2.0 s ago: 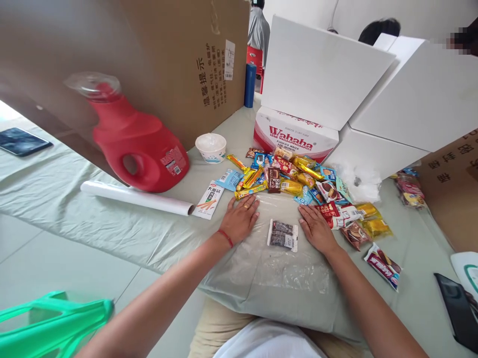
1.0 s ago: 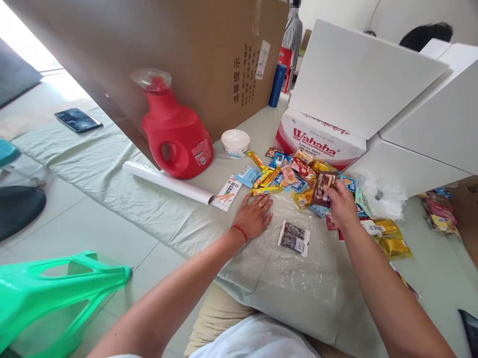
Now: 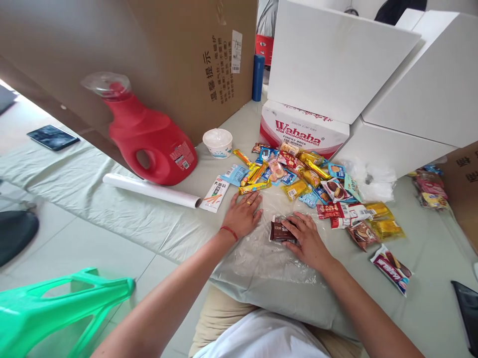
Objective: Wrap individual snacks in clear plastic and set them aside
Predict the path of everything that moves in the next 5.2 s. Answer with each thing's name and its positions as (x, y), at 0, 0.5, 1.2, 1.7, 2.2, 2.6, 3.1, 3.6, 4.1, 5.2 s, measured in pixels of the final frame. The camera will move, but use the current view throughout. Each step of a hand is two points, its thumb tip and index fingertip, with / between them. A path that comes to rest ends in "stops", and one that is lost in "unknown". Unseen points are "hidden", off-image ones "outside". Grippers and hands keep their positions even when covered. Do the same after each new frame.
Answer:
clear plastic sheet: (270, 254) (270, 254) (270, 254) (270, 254) (270, 254) (270, 254) (301, 244) (310, 246) (295, 242) (276, 221)
left hand: (261, 210)/(263, 197) (261, 210)/(263, 198) (261, 210)/(264, 197) (260, 209)/(263, 197) (260, 210)/(263, 197) (255, 206)/(259, 198) (239, 255)/(261, 248) (281, 256)/(312, 237) (255, 238)/(263, 231) (242, 214)/(242, 220)
right hand: (285, 242)/(281, 222) (283, 241)/(279, 222) (289, 241)/(288, 224) (280, 239)/(278, 217) (286, 234)/(281, 223) (299, 257)/(294, 242) (315, 284)/(309, 278) (320, 277)/(313, 276) (318, 276)/(312, 266) (301, 209)/(290, 203)

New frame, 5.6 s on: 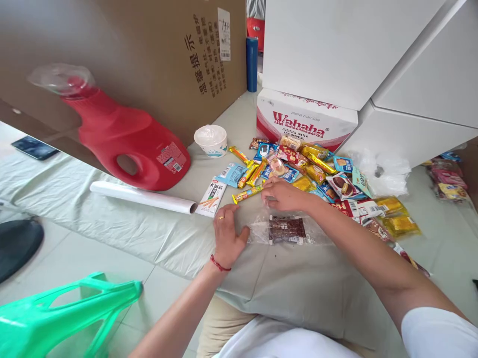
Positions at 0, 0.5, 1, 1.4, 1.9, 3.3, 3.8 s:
dark snack packet with white edges: (290, 240) (290, 240) (290, 240) (290, 240) (290, 240) (284, 226) (290, 229)
clear plastic sheet: (282, 228) (280, 222) (291, 225) stops
left hand: (243, 226)/(241, 208) (238, 209)/(237, 202) (263, 211)/(267, 212) (266, 221)/(270, 214) (269, 227)/(276, 219) (260, 216)/(252, 214) (278, 226)/(285, 224)
right hand: (268, 203)/(265, 204) (267, 195)/(268, 195) (269, 202)/(264, 191) (271, 201)/(266, 195) (269, 198)/(268, 194) (273, 254)/(267, 231) (284, 258)/(276, 245)

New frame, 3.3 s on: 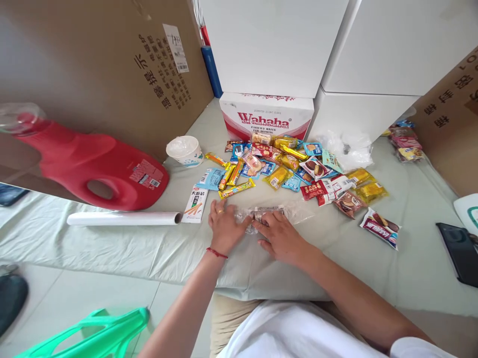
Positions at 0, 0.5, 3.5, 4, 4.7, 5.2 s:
brown chocolate snack packet: (267, 215) (273, 216) hidden hidden (393, 150) (393, 150)
dark snack packet with white edges: (267, 216) (273, 217) hidden hidden (393, 150) (393, 150)
clear plastic sheet: (278, 214) (277, 214) hidden hidden (393, 150) (393, 150)
clear plastic sheet: hidden hidden hidden (366, 140) (324, 189) (326, 198)
left hand: (244, 212)/(237, 212) (261, 216)/(268, 214) unknown
right hand: (261, 242)/(252, 224) (269, 243)/(261, 234) (373, 149)/(376, 150) (373, 141)/(376, 142) (334, 191)/(334, 196) (341, 204)/(346, 209)

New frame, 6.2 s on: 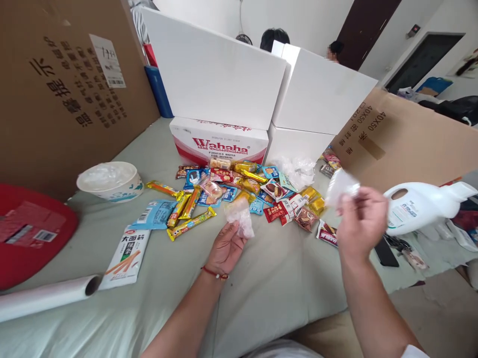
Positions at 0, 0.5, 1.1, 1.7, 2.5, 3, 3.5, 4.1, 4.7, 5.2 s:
clear plastic sheet: (240, 218) (249, 231) (268, 233) (255, 224) (261, 225) (263, 228) (262, 230) (259, 239) (261, 249) (252, 242)
left hand: (239, 222)/(235, 220) (251, 237)/(252, 225) (252, 232)/(252, 238) (250, 227)/(250, 231) (237, 220)/(235, 226) (259, 235)/(259, 230) (246, 226)/(246, 226) (248, 234)/(238, 238) (252, 232)/(252, 218) (233, 225)/(232, 228)
right hand: (338, 192)/(349, 185) (284, 218)/(276, 217) (279, 214)/(280, 215) (257, 228)/(260, 223) (271, 238)/(276, 230) (268, 236)/(269, 229) (282, 227)/(280, 233) (272, 228)/(276, 225) (261, 234)/(259, 234) (272, 229)/(273, 229)

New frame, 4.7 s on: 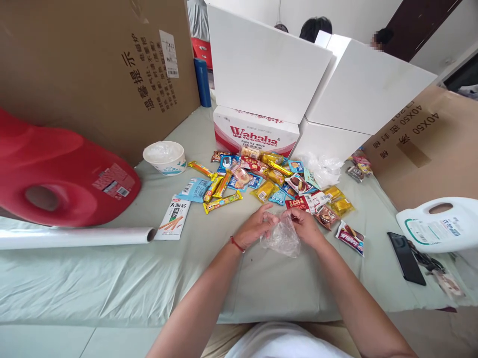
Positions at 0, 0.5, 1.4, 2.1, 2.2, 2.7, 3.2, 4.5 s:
clear plastic sheet: (282, 236) (275, 227) (286, 220) (290, 242) (293, 247) (278, 243) (279, 229) (273, 247)
left hand: (277, 218)/(275, 207) (261, 209)/(259, 211) (253, 211)/(254, 210) (263, 219)/(274, 229) (261, 210)/(280, 236) (278, 228)/(275, 217) (268, 209)/(265, 219) (254, 218)/(253, 229)
right hand: (284, 222)/(281, 221) (295, 220)/(295, 220) (327, 226)/(324, 227) (307, 203)/(307, 210) (301, 213)/(305, 222) (286, 221)/(286, 225) (309, 218)/(309, 221) (286, 212)/(286, 215)

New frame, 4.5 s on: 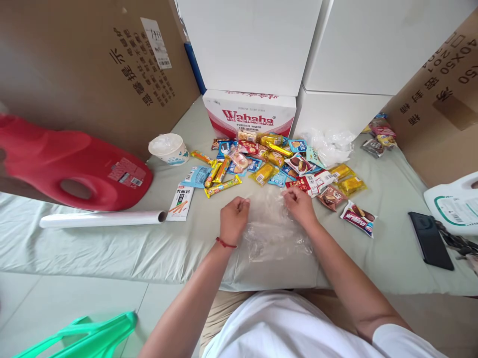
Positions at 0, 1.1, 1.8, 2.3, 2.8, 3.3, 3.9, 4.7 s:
clear plastic sheet: (273, 227) (267, 231) (267, 223) (264, 244) stops
pink snack packet: (238, 159) (238, 159) (238, 159) (238, 159) (238, 159) (234, 159) (260, 229) (248, 230)
left hand: (249, 200)/(248, 210) (223, 203)/(224, 210) (219, 202)/(217, 200) (243, 207)/(242, 197) (236, 205)/(237, 192) stops
right hand: (283, 193)/(283, 196) (288, 187)/(288, 190) (232, 256)/(228, 237) (223, 295)/(218, 275) (293, 222)/(291, 215) (235, 165)/(239, 156) (259, 221)/(260, 225) (255, 240)/(242, 226)

